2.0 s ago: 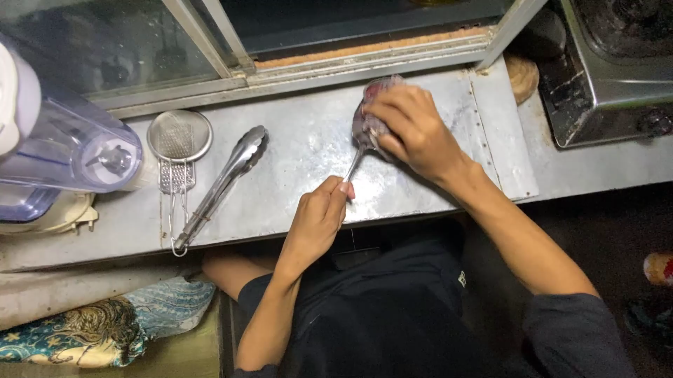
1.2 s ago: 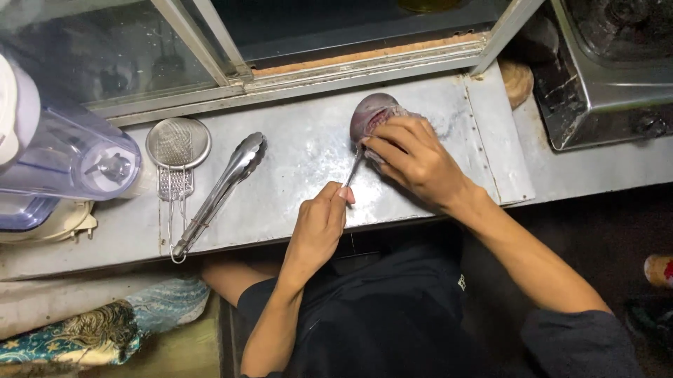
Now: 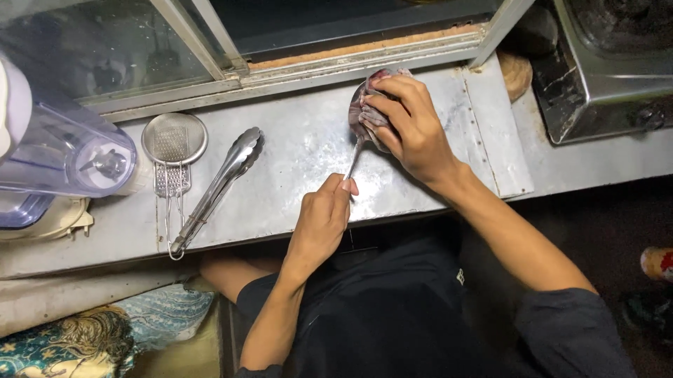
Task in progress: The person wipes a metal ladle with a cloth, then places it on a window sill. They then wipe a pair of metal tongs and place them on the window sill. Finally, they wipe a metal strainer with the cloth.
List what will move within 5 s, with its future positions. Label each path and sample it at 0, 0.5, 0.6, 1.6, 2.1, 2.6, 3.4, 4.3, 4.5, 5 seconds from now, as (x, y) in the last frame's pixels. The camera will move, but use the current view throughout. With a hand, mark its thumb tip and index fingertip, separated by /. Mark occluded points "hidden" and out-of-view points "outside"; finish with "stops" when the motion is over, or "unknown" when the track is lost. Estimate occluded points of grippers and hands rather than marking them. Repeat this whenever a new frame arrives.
gray and red cloth: (376, 108) (372, 105) (372, 112) (367, 120) (367, 127) (376, 115) (383, 110) (384, 108) (380, 105) (364, 134)
right hand: (369, 121)/(368, 96) (352, 128)/(351, 103) (361, 122)/(360, 88) (358, 119)/(353, 108) (353, 133)/(347, 123) (357, 145)/(352, 137) (369, 134)/(363, 126) (370, 136)/(365, 131) (356, 122)/(351, 110) (355, 137)/(346, 125)

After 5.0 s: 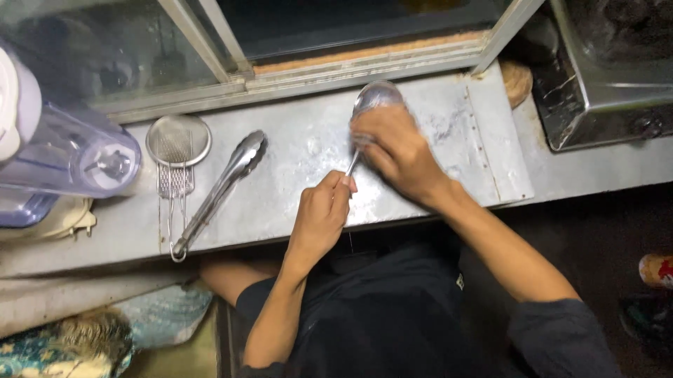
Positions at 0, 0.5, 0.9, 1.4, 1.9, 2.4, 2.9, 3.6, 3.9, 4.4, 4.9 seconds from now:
gray and red cloth: (368, 138) (371, 137) (360, 156) (382, 129) (388, 123) (390, 123) (372, 123) (370, 121) (365, 136) (363, 124) (368, 130)
right hand: (359, 141)/(350, 128) (362, 141)/(355, 128) (350, 171)/(343, 161) (369, 146)/(361, 131) (373, 146)/(365, 135) (384, 127)/(378, 107) (366, 124)/(356, 102) (355, 128)/(347, 117) (353, 149)/(342, 132) (348, 129)/(340, 119) (356, 127)/(348, 114)

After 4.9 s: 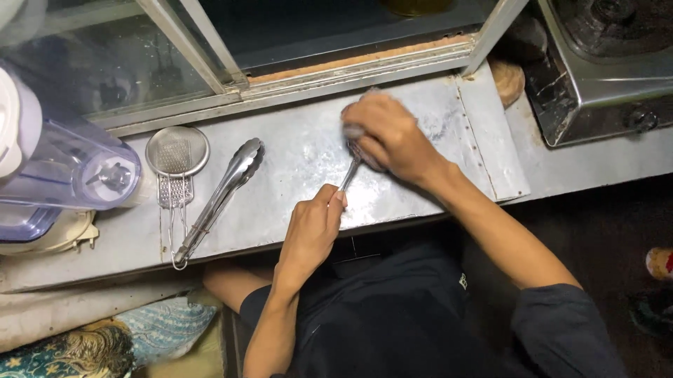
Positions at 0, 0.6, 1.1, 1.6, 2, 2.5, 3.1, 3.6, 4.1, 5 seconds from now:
gray and red cloth: (361, 133) (372, 126) (380, 124) (388, 120) (382, 116) (382, 99) (367, 110) (363, 112) (358, 121) (373, 123)
right hand: (349, 131)/(341, 118) (366, 129)/(359, 112) (363, 141)/(353, 133) (363, 151)/(358, 141) (375, 115)/(369, 105) (372, 115)/(359, 96) (364, 123)/(359, 94) (349, 124)/(350, 99) (345, 125)/(338, 104) (360, 124)/(352, 101)

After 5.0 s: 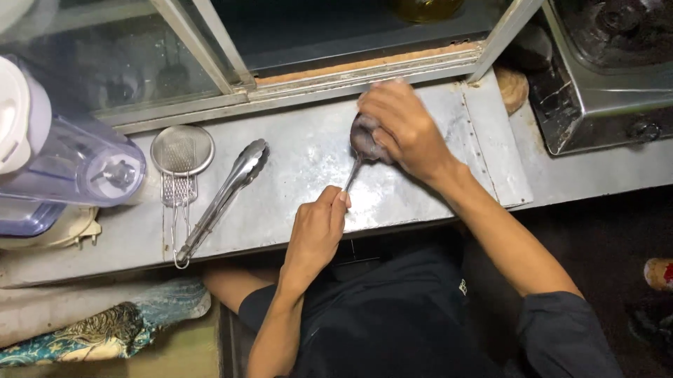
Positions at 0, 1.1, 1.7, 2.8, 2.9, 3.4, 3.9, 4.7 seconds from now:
metal ladle: (357, 162) (354, 155) (358, 159) (350, 160) (352, 156) (354, 149) (357, 161) (360, 162)
gray and red cloth: (379, 128) (378, 135) (385, 121) (359, 143) (346, 168) (378, 130) (377, 122) (373, 122)
right hand: (366, 129)/(358, 107) (367, 153)/(361, 140) (378, 117)/(370, 102) (345, 154)/(336, 137) (336, 179)/(326, 161) (361, 144)/(356, 133) (351, 151)/(345, 141) (349, 142)/(342, 134)

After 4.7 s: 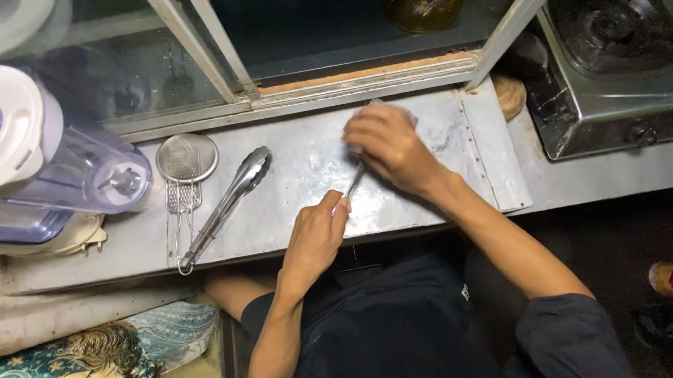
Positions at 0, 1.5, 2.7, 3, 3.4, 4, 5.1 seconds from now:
gray and red cloth: (373, 128) (391, 133) (382, 126) (381, 127) (375, 142) (378, 138) (366, 137)
right hand: (350, 148)/(343, 140) (372, 160)/(364, 155) (378, 142)/(368, 117) (382, 135)/(369, 119) (373, 161)/(359, 150) (382, 146)/(371, 135) (361, 143)/(345, 134)

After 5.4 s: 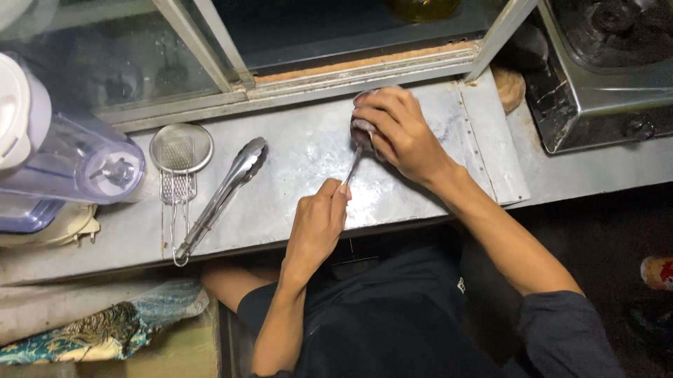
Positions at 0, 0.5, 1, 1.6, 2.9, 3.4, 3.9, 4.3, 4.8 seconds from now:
metal ladle: (359, 153) (347, 147) (351, 154) (350, 162) (357, 158) (360, 154) (357, 178) (364, 157) (353, 150)
gray and red cloth: (367, 123) (353, 167) (368, 132) (364, 131) (368, 130) (385, 113) (373, 162) (384, 139) (388, 121)
left hand: (341, 187)/(349, 207) (333, 181)/(345, 199) (337, 185)/(346, 204) (336, 186)/(342, 206) (333, 188)/(336, 204) (329, 191)/(333, 209) (334, 191)/(337, 210) (331, 190)/(335, 207) (325, 185)/(333, 203)
right hand: (366, 128)/(352, 113) (349, 179)/(334, 164) (359, 147)/(345, 137) (350, 149)/(337, 139) (349, 133)/(344, 121) (365, 112)/(358, 94) (346, 170)/(345, 165) (357, 138)/(358, 127) (370, 104)/(370, 97)

